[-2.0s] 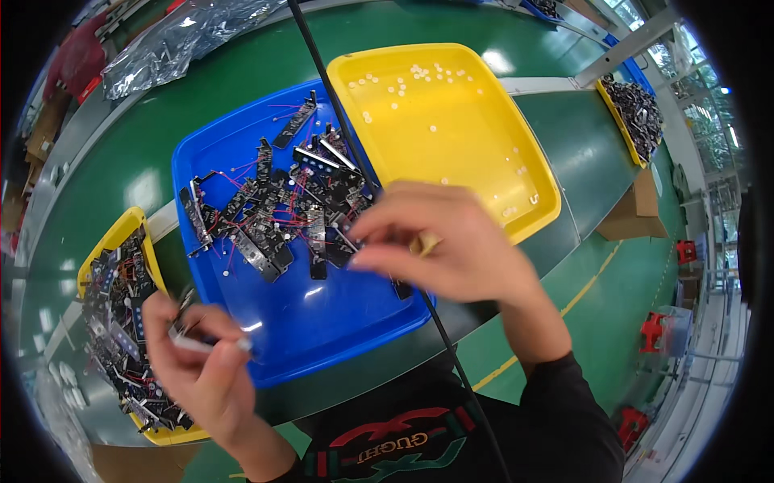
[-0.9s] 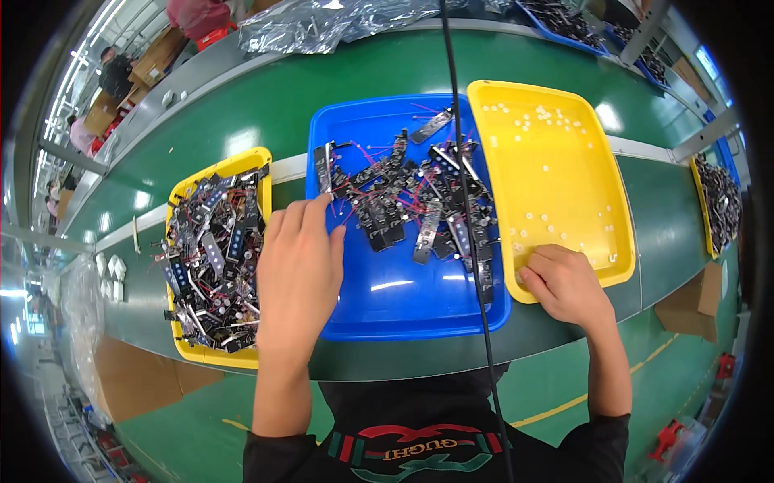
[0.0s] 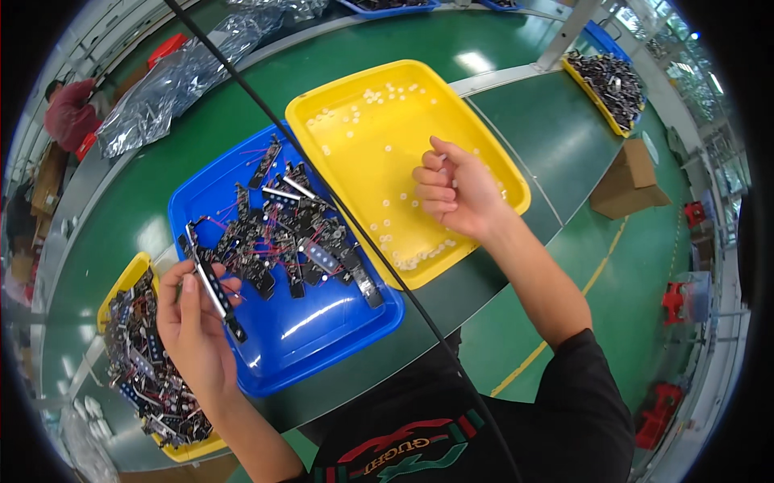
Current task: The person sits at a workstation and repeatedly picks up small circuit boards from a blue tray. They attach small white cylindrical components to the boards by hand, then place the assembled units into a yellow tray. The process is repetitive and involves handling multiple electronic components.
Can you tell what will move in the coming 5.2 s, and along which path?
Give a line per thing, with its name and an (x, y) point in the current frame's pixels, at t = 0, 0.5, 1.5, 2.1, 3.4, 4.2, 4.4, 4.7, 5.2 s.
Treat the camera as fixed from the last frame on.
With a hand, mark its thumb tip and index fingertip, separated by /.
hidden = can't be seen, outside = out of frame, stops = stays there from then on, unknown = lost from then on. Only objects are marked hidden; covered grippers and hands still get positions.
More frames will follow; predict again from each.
black circuit board with red wires: (215, 290) (261, 324) (217, 318) (225, 311) (224, 312) (143, 435) (166, 427) (151, 422) hidden
small white cylindrical cap: hidden hidden (270, 276) (265, 306) (257, 306) hidden hidden hidden hidden
left hand: (187, 278)/(194, 261) (263, 296)/(269, 274) (238, 317)/(203, 276) (252, 321)/(215, 278) (251, 308)/(214, 285) (152, 417)/(127, 409) (168, 416)/(139, 401) (165, 420)/(131, 404) (200, 295)/(185, 280)
right hand: (433, 146)/(444, 170) (425, 167)/(430, 188) (277, 272)/(260, 273) (270, 298)/(258, 303) (277, 322)/(248, 297) (311, 266)/(271, 239) (296, 252)/(276, 242) (299, 226)/(279, 249) (288, 245)/(269, 254)

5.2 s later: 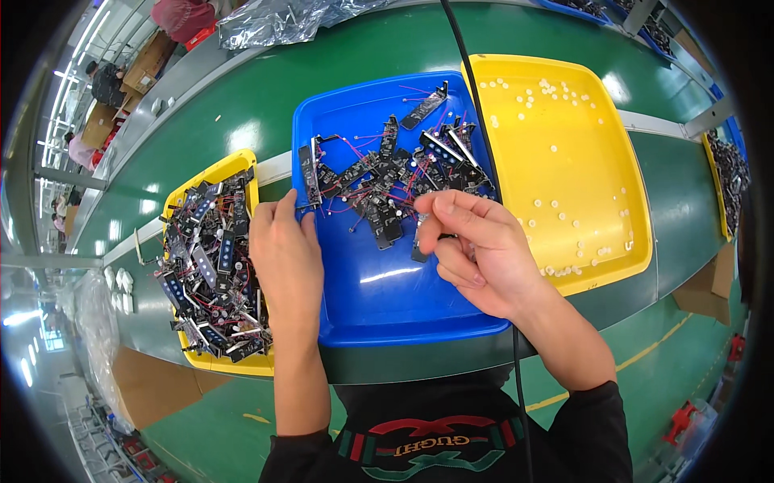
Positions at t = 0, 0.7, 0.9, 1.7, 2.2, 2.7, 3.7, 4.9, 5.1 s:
black circuit board with blue dots: (310, 173) (352, 234) (362, 230) (359, 238) (361, 244) (353, 248) (193, 363) (213, 334) (213, 334)
left hand: (304, 215)/(292, 195) (289, 203)/(332, 191) (330, 215)/(351, 189) (376, 242)/(343, 187) (395, 252)/(349, 197) (391, 250)/(344, 198) (205, 339)/(185, 327) (271, 363)/(219, 332) (242, 361)/(191, 334)
right hand: (446, 206)/(416, 206) (433, 217)/(412, 208) (430, 219)/(411, 208) (418, 251)/(408, 230) (416, 250)/(410, 237) (411, 261)/(403, 245) (459, 262)/(420, 214) (467, 187)/(433, 178) (464, 187)/(432, 182)

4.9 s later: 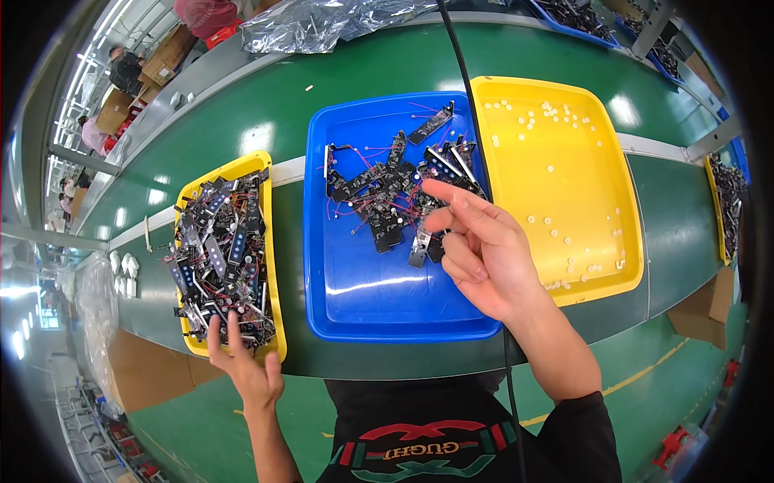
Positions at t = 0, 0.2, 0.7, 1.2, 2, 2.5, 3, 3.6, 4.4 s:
black circuit board with silver edge: (330, 170) (330, 170) (330, 152) (364, 167) (377, 168) (365, 223) (355, 239) (360, 249) (333, 297)
small white cylindrical cap: hidden hidden hidden hidden (435, 219) (439, 223) (420, 240) (416, 243) (375, 303)
left hand: (269, 354)/(222, 320) (243, 347)/(197, 317) (330, 167)/(319, 152) (344, 158)/(334, 149) (338, 175)/(343, 167) (365, 202)/(380, 195) (390, 238)/(371, 220) (400, 246)/(375, 230) (377, 317)/(333, 294)
right hand: (464, 200)/(433, 190) (461, 200)/(432, 194) (447, 206)/(422, 190) (441, 215)/(429, 204) (444, 221)/(431, 206) (446, 233)/(439, 213) (426, 256)/(426, 232) (424, 255)/(422, 239) (420, 305)/(421, 279)

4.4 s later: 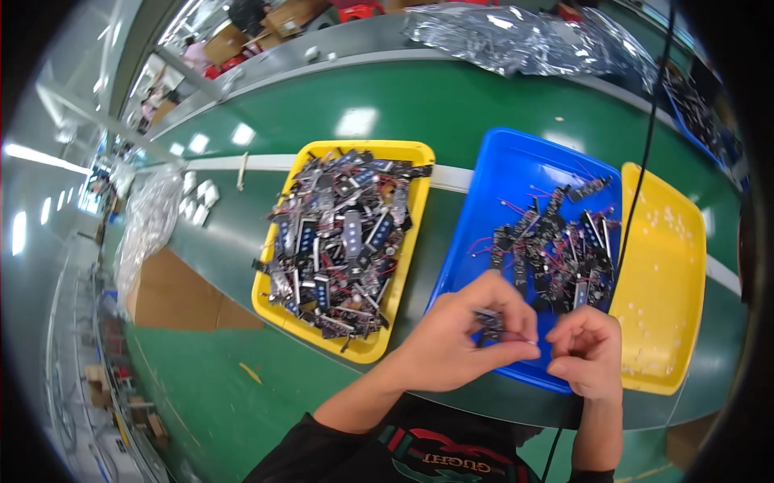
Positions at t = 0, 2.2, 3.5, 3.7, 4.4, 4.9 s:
black circuit board with red wires: (498, 246) (479, 241) (530, 324) (528, 328) (520, 332) (517, 332)
small white cylindrical cap: hidden hidden (581, 287) (572, 297) (564, 307) (564, 319)
left hand: (522, 355)/(504, 324) (486, 268)/(488, 232) (561, 316)/(564, 294) (562, 317)/(560, 303) (559, 327)/(557, 313) (557, 328)/(554, 316)
right hand: (549, 354)/(558, 331) (545, 358)/(547, 351) (586, 299)/(586, 280) (579, 306)/(577, 288) (574, 317)/(574, 304) (573, 325)/(582, 310)

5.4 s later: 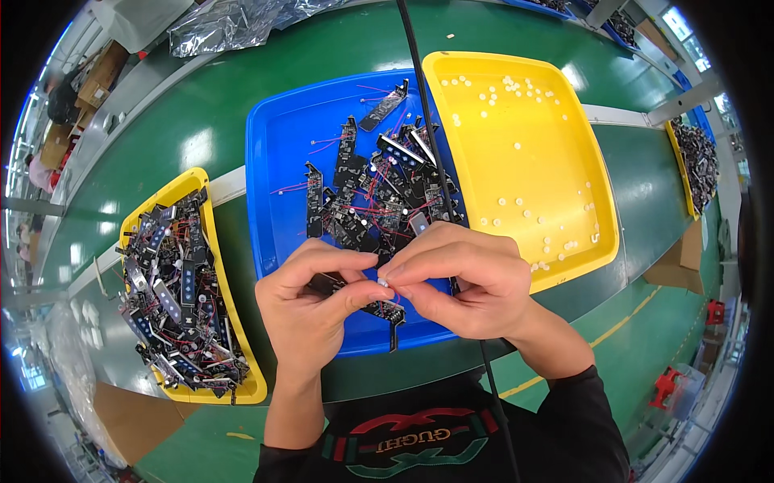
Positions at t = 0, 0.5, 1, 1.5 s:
black circuit board with red wires: (360, 299) (354, 298) (353, 330) (269, 387)
small white cylindrical cap: (383, 281) (351, 278) (348, 313) (249, 354)
left hand: (386, 286)/(370, 262) (359, 279)/(341, 266) (361, 312)/(345, 301) (247, 360)/(246, 353)
right hand: (405, 285)/(399, 273) (392, 302)/(387, 267) (391, 308)/(393, 286) (556, 244)/(568, 210)

